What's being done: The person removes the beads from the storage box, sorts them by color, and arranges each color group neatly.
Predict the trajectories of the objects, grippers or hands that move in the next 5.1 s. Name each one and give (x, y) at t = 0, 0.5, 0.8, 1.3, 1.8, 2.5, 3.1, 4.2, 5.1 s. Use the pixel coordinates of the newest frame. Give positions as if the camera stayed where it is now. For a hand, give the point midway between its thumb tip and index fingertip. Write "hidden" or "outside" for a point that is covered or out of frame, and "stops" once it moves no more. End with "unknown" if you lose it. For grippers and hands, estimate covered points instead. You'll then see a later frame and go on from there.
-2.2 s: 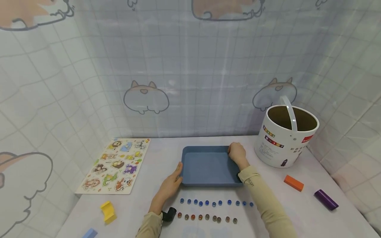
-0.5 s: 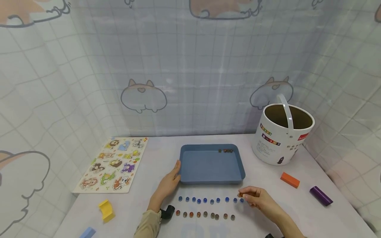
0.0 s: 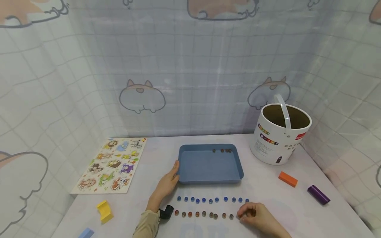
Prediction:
gray-brown glass bead: (214, 151) (214, 151) (214, 151) (214, 151) (214, 151) (199, 150) (192, 150) (194, 141) (242, 170)
right hand: (234, 220) (234, 197) (225, 161) (204, 141) (193, 148) (195, 153) (187, 153) (190, 141) (238, 172)

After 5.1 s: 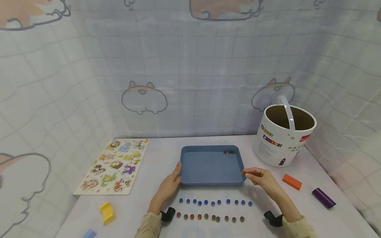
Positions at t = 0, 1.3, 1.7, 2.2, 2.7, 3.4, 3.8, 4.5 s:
gray-brown glass bead: (244, 173) (249, 216) stops
reddish glass bead: (225, 152) (225, 152) (225, 152) (225, 152) (225, 152) (224, 151) (229, 142) (252, 176)
right hand: (240, 175) (245, 220) (246, 194) (225, 143) (219, 150) (217, 149) (225, 141) (249, 177)

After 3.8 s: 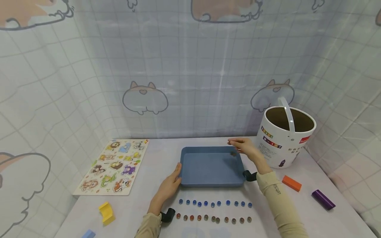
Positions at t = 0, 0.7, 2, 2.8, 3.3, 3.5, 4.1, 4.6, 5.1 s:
reddish glass bead: (229, 143) (252, 177) (258, 221) stops
right hand: (225, 142) (249, 178) (254, 210) (225, 145) (217, 147) (215, 148) (201, 153) (180, 157) (179, 155)

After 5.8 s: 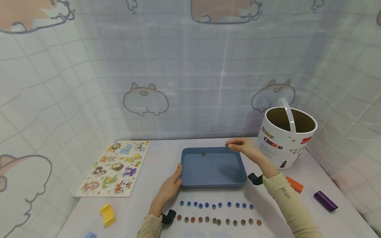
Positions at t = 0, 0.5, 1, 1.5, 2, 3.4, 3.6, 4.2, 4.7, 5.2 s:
olive glass bead: (227, 145) (255, 182) (268, 220) stops
dark amber glass bead: (203, 154) (203, 154) (203, 154) (203, 154) (203, 154) (184, 166) (184, 164) (209, 144) (248, 160) (276, 200)
right hand: (222, 145) (252, 184) (264, 220) (261, 214) (230, 160) (178, 170) (179, 168) (203, 145) (244, 162) (270, 204)

